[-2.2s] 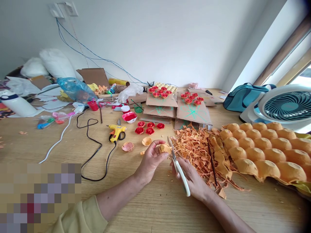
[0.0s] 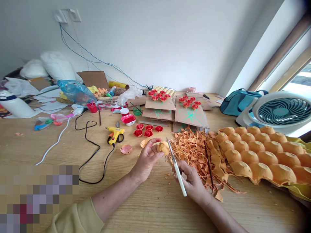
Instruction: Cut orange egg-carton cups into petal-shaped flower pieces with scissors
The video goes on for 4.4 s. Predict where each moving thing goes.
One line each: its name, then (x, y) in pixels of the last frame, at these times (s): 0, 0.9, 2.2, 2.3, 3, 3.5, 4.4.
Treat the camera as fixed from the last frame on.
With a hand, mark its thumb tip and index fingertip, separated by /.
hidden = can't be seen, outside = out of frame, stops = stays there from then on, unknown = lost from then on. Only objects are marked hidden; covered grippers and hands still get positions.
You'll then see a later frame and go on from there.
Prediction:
white-handled scissors: (176, 166) (185, 160) (174, 164) (174, 164) (174, 166) stops
orange egg-carton cup: (163, 148) (170, 168) (163, 152) (164, 153) (166, 157) (166, 157) (160, 155)
left hand: (165, 153)/(161, 142) (173, 162)/(171, 166) (164, 150)/(165, 150) (165, 151)/(165, 151) (167, 154)/(169, 155) (167, 154)/(169, 155) (165, 155)/(166, 156)
right hand: (173, 172)/(176, 177) (174, 170)/(178, 165) (172, 171)/(179, 174) (172, 171)/(179, 174) (171, 175)/(178, 174) (174, 174)/(181, 177) (175, 174)/(182, 178)

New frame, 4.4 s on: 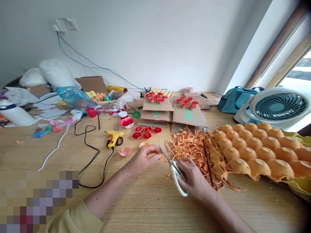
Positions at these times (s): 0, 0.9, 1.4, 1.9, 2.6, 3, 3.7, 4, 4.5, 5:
white-handled scissors: (173, 168) (178, 161) (182, 155) (185, 157) (174, 165) (173, 167) (173, 169) stops
orange egg-carton cup: (158, 156) (165, 165) (168, 168) (169, 161) (161, 150) (161, 151) (162, 155) (162, 155) (162, 153) (161, 151)
left hand: (163, 156)/(165, 157) (168, 163)/(161, 157) (173, 181)/(174, 159) (175, 170)/(170, 153) (164, 154)/(159, 143) (165, 155)/(159, 144) (167, 159)/(163, 150) (168, 160)/(163, 150) (166, 158)/(162, 147) (165, 155)/(160, 142)
right hand: (174, 174)/(181, 179) (172, 171)/(176, 170) (174, 168)/(176, 164) (173, 169)/(177, 164) (170, 174)/(173, 175) (169, 176)/(172, 178) (170, 176)/(172, 178) (171, 177)/(172, 177) stops

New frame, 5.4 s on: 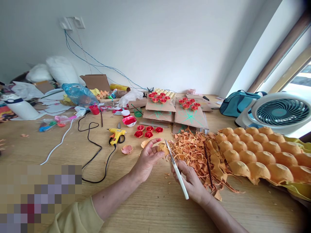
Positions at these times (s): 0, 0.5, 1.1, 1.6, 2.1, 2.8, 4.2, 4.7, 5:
white-handled scissors: (175, 167) (181, 160) (192, 155) (195, 154) (187, 156) (187, 157) (183, 159) (184, 157) (180, 160)
orange egg-carton cup: (162, 149) (165, 152) (175, 162) (171, 155) (158, 146) (159, 151) stops
orange egg-carton cup: (145, 144) (145, 144) (145, 144) (145, 144) (145, 144) (145, 144) (145, 144) (147, 141) (155, 145)
left hand: (165, 152)/(161, 141) (168, 158)/(165, 144) (174, 166)/(174, 159) (168, 156)/(168, 155) (155, 150)/(155, 152) (148, 154)/(147, 153) (142, 149)/(143, 149) (144, 145)/(144, 146) (155, 145)/(153, 145)
right hand: (173, 172)/(175, 178) (175, 167)/(176, 168) (180, 163)/(182, 159) (181, 162)/(184, 158) (176, 166)/(179, 162) (176, 166)/(179, 165) (174, 167)/(177, 166) stops

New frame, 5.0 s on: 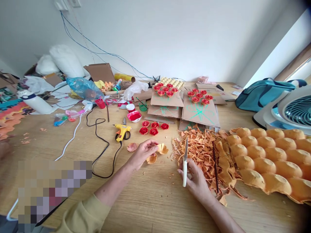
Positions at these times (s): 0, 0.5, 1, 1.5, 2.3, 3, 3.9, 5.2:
white-handled scissors: (185, 162) (181, 165) (186, 170) (189, 163) (186, 164) (181, 173) (177, 171) (176, 173)
orange egg-carton cup: (159, 148) (166, 152) (169, 162) (173, 169) (167, 166) (167, 161) (162, 161) (167, 165)
left hand: (159, 147)/(158, 146) (164, 152)/(164, 153) (168, 159)/(172, 153) (174, 167)/(172, 171) (165, 164)/(165, 166) (165, 161)/(164, 162) (166, 162)/(167, 162) (168, 165)/(169, 166)
right hand: (178, 170)/(181, 169) (179, 175)/(185, 176) (190, 168)/(182, 181) (191, 163)/(184, 170) (183, 170)/(180, 171) (181, 177)/(187, 181) (179, 178)/(182, 177) (176, 185)/(179, 175)

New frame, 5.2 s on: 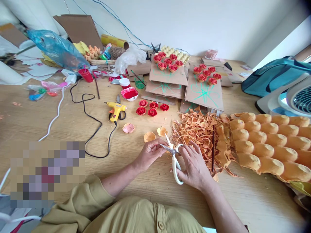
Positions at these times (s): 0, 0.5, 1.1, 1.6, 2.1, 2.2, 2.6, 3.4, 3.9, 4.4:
right hand: (174, 165)/(177, 157) (174, 166)/(177, 157) (174, 166)/(178, 163) (174, 167)/(181, 167) (175, 166)/(181, 168) (176, 163)/(182, 166) (176, 164)/(184, 166) (175, 166)/(182, 168) stops

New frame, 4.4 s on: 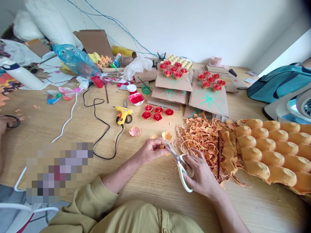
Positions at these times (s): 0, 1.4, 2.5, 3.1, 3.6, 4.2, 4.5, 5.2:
white-handled scissors: (180, 162) (188, 154) (195, 152) (181, 163) (177, 162) (177, 162) (178, 163) (179, 164)
orange egg-carton cup: (168, 152) (172, 163) (175, 152) (164, 138) (165, 139) (166, 142) (168, 146) (168, 148)
left hand: (171, 152)/(171, 152) (174, 164)/(178, 160) (178, 161)/(176, 149) (165, 144)/(164, 131) (166, 145)/(165, 134) (170, 149)/(166, 137) (171, 151)/(167, 140) (172, 153)/(168, 141)
right hand: (180, 171)/(186, 172) (178, 167)/(181, 159) (181, 160)/(185, 156) (186, 163)/(176, 174) (175, 168)/(176, 172) (173, 169)/(175, 171) (173, 170)/(176, 172) (175, 171)/(177, 174)

